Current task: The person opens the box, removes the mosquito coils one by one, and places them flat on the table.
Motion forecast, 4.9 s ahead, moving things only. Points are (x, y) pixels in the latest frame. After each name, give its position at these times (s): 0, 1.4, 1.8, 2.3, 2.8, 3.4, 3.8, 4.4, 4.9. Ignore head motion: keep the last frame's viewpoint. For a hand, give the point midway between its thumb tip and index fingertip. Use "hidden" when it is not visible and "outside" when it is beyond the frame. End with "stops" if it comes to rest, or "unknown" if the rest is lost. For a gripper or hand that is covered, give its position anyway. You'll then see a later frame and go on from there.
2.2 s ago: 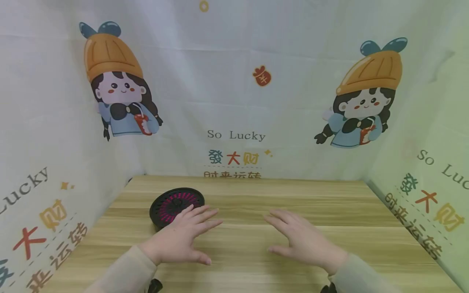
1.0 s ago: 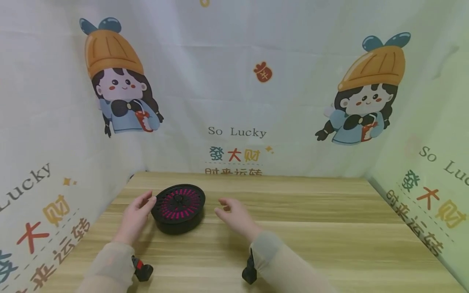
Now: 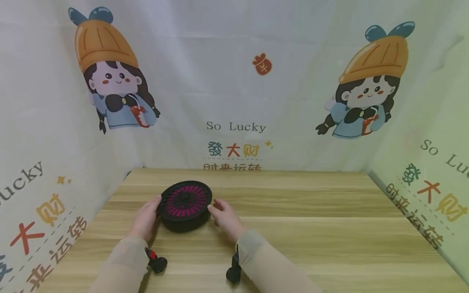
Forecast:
round black mosquito coil box: (185, 211) (238, 219) (244, 225) (248, 232) (249, 235) stops
black slotted lid: (185, 200) (237, 206) (244, 214) (248, 220) (249, 224) stops
left hand: (161, 192) (211, 201) (215, 207) (217, 213) (217, 216) (213, 208) (231, 204) (244, 211) (243, 210)
right hand: (208, 198) (255, 204) (262, 210) (266, 215) (268, 218) (269, 219) (267, 224) stops

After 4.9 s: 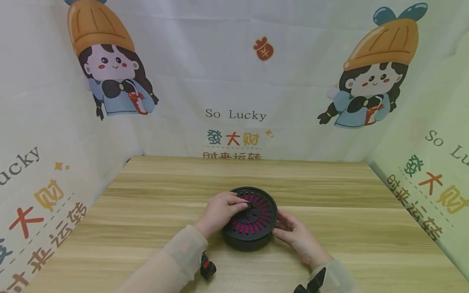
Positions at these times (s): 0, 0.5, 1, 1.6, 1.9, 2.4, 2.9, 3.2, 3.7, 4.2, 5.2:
black slotted lid: (249, 212) (239, 207) (209, 199) (188, 199) (184, 199) (186, 202) stops
left hand: (241, 200) (231, 195) (204, 187) (184, 188) (181, 188) (183, 190) (184, 194) (185, 194) (194, 187) (213, 199) (222, 212)

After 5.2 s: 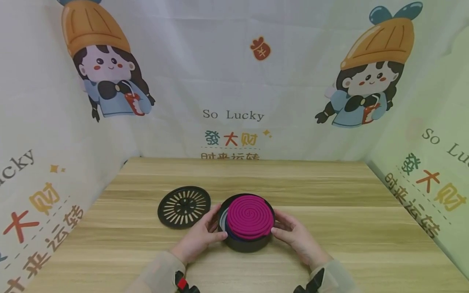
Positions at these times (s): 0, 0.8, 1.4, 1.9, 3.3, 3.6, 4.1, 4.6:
right hand: (264, 213) (253, 196) (248, 196) stops

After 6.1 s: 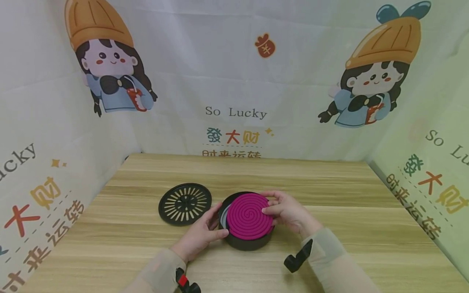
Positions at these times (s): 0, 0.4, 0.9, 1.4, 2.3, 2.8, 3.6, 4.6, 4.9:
magenta mosquito coil: (250, 215) (252, 213) (262, 196) (276, 180) (280, 182) (280, 185) stops
right hand: (254, 199) (256, 198) (267, 186) (280, 175) (283, 179) (283, 182) (277, 184) (286, 189) (287, 190)

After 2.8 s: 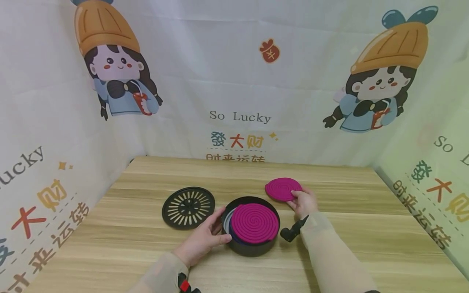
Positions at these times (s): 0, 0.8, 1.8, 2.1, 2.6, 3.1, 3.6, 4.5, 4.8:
right hand: (287, 186) (280, 189) (290, 194) (291, 195) (279, 192) (264, 197) (258, 196) (252, 201) (251, 202)

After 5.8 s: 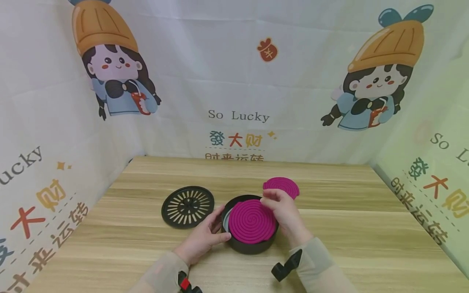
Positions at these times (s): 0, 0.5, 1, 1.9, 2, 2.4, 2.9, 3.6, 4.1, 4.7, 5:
magenta mosquito coil: (252, 221) (252, 221) (251, 220) (251, 220) (251, 220) (251, 219) (252, 218) (260, 206) (279, 194) (296, 189) (301, 189)
right hand: (254, 193) (254, 195) (253, 198) (253, 198) (253, 199) (252, 200) (253, 200) (264, 190) (280, 183) (298, 181) (302, 181)

